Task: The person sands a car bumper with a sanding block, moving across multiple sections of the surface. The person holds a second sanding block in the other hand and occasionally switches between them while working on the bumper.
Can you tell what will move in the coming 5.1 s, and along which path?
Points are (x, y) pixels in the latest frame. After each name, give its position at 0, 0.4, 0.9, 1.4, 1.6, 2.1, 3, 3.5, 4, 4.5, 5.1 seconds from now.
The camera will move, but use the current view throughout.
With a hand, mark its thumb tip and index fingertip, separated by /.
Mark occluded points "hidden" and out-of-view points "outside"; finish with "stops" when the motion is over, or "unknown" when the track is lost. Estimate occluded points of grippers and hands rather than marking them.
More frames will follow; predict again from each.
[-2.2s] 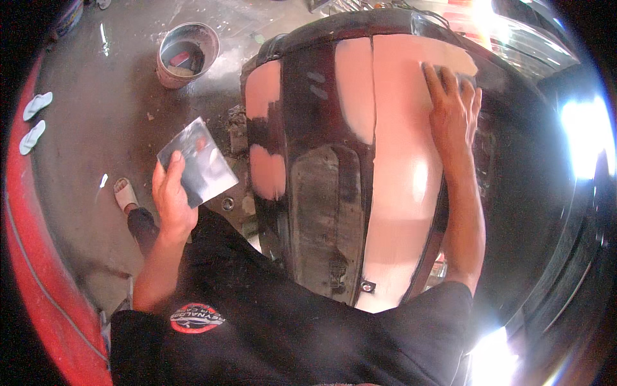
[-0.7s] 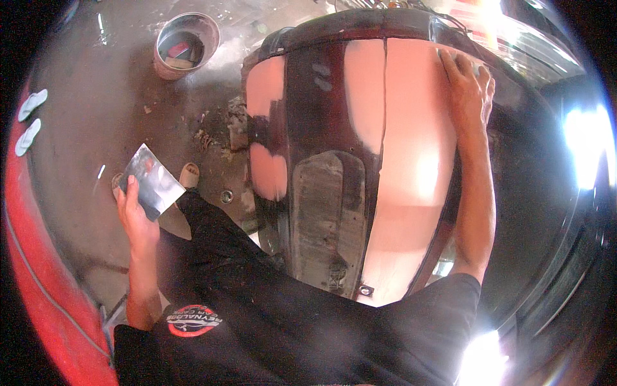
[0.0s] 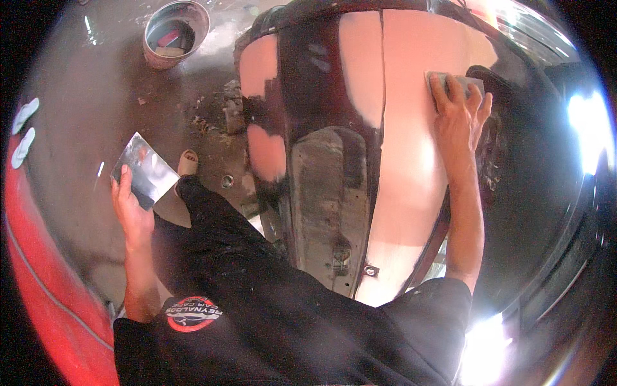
shiny metal putty spreader: (145, 171) (153, 176) (154, 173) (139, 192) (140, 188) (158, 166) (203, 188) (183, 181) (177, 189) (168, 194) (162, 194)
metal putty spreader with black grip: (455, 91) (448, 155) (456, 171) (452, 29) (450, 34) (432, 178) (340, 206) (382, 218) (394, 179) (404, 141) (415, 98)
left hand: (123, 167)/(128, 159) (132, 172)/(136, 162) (132, 168)/(139, 159) (119, 191)/(123, 178) (120, 186)/(124, 175) (137, 159)/(143, 149) (172, 177)/(188, 158) (161, 171)/(171, 156) (154, 180)/(163, 167) (143, 189)/(153, 174) (138, 191)/(144, 173)
right hand: (446, 102)/(435, 76) (433, 168)/(428, 143) (439, 185)/(432, 157) (438, 36)/(423, 10) (435, 41)/(422, 18) (425, 189)/(414, 163) (339, 230)/(333, 210) (375, 225)/(386, 211) (385, 186)/(398, 173) (396, 148)/(407, 136) (405, 106)/(413, 97)

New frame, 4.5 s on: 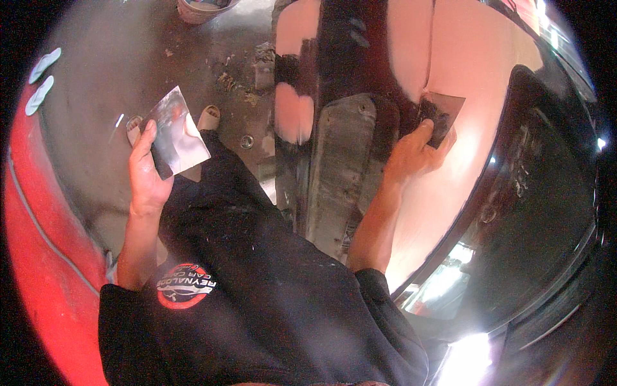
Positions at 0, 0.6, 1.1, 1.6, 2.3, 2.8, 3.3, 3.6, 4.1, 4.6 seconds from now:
shiny metal putty spreader: (175, 133) (169, 133) (170, 127) (280, 30) (399, 80) (385, 84) (437, 89) (452, 176) (438, 159) (471, 120)
metal putty spreader with black grip: (440, 117) (456, 74) (467, 28) (492, 28) (421, 95) (442, 211) (384, 202) (438, 190) (449, 199) (434, 176)
left hand: (149, 125)/(163, 112) (144, 127)/(154, 110) (144, 120)/(157, 107) (255, 15)/(269, 14) (397, 39)/(393, 41) (386, 44)/(387, 50) (473, 30)/(453, 33) (466, 164)/(461, 142) (453, 145)/(443, 142) (487, 104)/(475, 90)
right hand: (430, 122)/(443, 113) (446, 79)/(454, 73) (456, 34)/(465, 35) (470, 36)/(480, 36) (408, 135)/(426, 96) (402, 240)/(471, 234) (371, 216)/(396, 185) (412, 215)/(447, 189) (428, 221)/(458, 210) (423, 196)/(441, 172)

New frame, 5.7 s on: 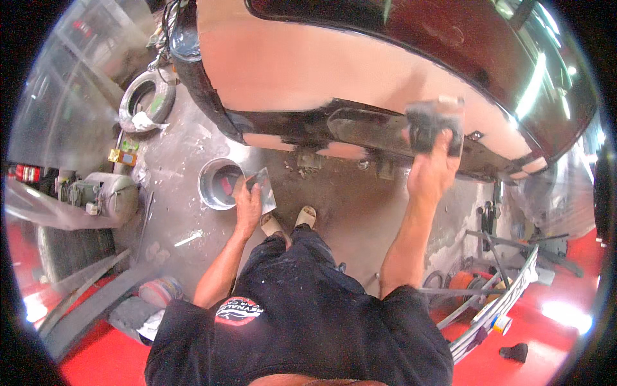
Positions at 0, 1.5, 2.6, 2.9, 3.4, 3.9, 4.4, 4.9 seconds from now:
shiny metal putty spreader: (259, 192) (185, 177) (190, 175) (191, 177) (192, 175) (195, 174) (204, 163) (209, 152)
metal putty spreader with black grip: (435, 125) (408, 121) (415, 62) (432, 79) (441, 87) (454, 95) (470, 91) (401, 54)
left hand: (254, 186)/(252, 179) (187, 169)/(183, 168) (190, 169)/(187, 167) (192, 170)/(188, 169) (195, 166)/(191, 163) (197, 166)/(193, 164) (205, 160)/(204, 156) (208, 150)/(210, 143)
right hand: (442, 132)/(445, 115) (445, 157)/(440, 116) (389, 67)/(404, 46) (409, 79)/(424, 64) (420, 90)/(434, 74) (435, 95)/(450, 81) (464, 83)/(475, 85) (377, 49)/(403, 41)

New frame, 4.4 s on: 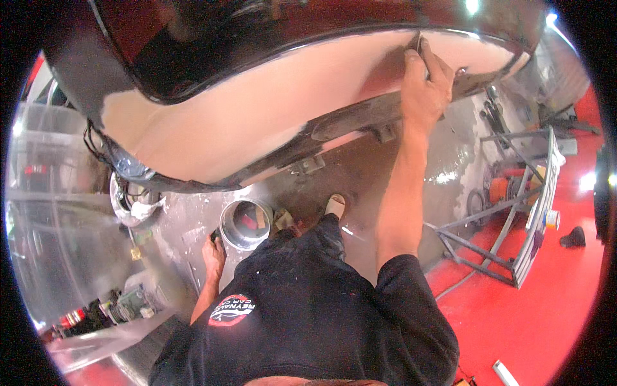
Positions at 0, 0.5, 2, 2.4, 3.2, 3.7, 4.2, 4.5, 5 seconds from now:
shiny metal putty spreader: (218, 241) (215, 233) (239, 212) (243, 210) (229, 215) (235, 228) (203, 234) (203, 251) (140, 251)
metal putty spreader with black grip: (420, 54) (321, 77) (273, 247) (410, 149) (315, 118) (292, 220) (248, 265) (249, 233) (217, 265)
left hand: (217, 239)/(214, 235) (214, 232)/(212, 225) (230, 212)/(231, 198) (222, 202)/(228, 189) (210, 209)/(215, 191) (220, 214)/(233, 199) (188, 231)/(194, 210) (183, 239)/(193, 225) (129, 255)/(128, 239)
right hand: (410, 51)/(422, 42) (292, 90)/(313, 58) (277, 285)/(258, 266) (431, 153)/(419, 131) (292, 136)/(302, 104) (293, 247)/(281, 225) (257, 296)/(238, 279) (256, 256)/(236, 238) (227, 265)/(213, 243)

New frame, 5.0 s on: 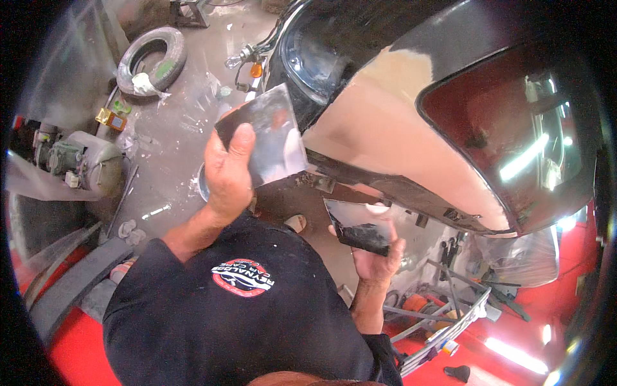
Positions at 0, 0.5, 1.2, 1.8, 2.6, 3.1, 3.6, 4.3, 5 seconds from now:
shiny metal putty spreader: (263, 138) (225, 185) (256, 220) (202, 166) (207, 154) (210, 155) (215, 151) (226, 150) (266, 158)
metal putty spreader with black grip: (359, 226) (445, 160) (403, 175) (383, 119) (363, 109) (401, 115) (394, 110) (395, 105) (289, 189)
left hand: (244, 127)/(252, 109) (208, 175)/(215, 164) (239, 219)/(239, 207) (184, 155)/(191, 147) (192, 139)/(200, 134) (195, 140)/(204, 135) (201, 136)/(209, 132) (210, 132)/(219, 126) (261, 135)/(276, 134)
right hand: (398, 235)/(368, 207) (411, 178)/(416, 146) (379, 188)/(386, 162) (346, 120)/(367, 96) (327, 109)/(345, 90) (364, 110)/(389, 94) (355, 104)/(377, 89) (357, 101)/(378, 84) (267, 231)/(269, 197)

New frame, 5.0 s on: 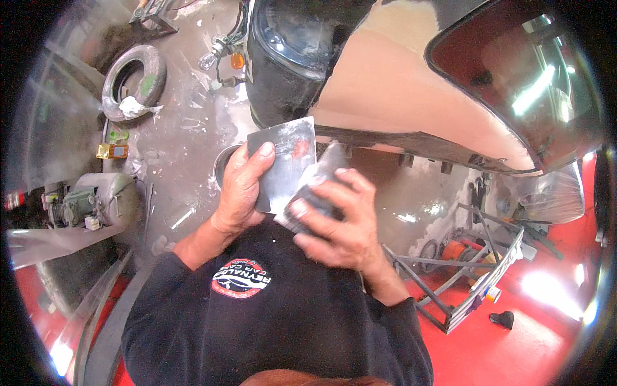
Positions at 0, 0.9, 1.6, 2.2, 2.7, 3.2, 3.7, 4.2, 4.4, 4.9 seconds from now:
shiny metal putty spreader: (281, 165) (279, 187) (238, 181) (237, 177) (237, 179) (251, 183) (249, 185) (251, 220) (265, 232) (272, 240)
metal putty spreader with black grip: (314, 193) (307, 211) (384, 194) (370, 109) (346, 128) (316, 174) (339, 182) (360, 154) (358, 146) (336, 140)
left hand: (269, 143)/(286, 135) (264, 166)/(278, 156) (222, 166)/(232, 156) (219, 163)/(233, 154) (220, 164)/(231, 155) (235, 165)/(248, 157) (229, 171)/(243, 162) (236, 223)/(237, 212) (251, 237)/(251, 227) (260, 246)/(261, 237)
right hand: (301, 238)/(296, 210) (301, 254)/(291, 232) (384, 247)/(413, 168) (394, 136)/(392, 80) (358, 142)/(361, 102) (335, 211)/(324, 160) (329, 205)/(323, 184) (347, 167)/(335, 161) (350, 161)/(336, 156) (334, 153)/(322, 150)

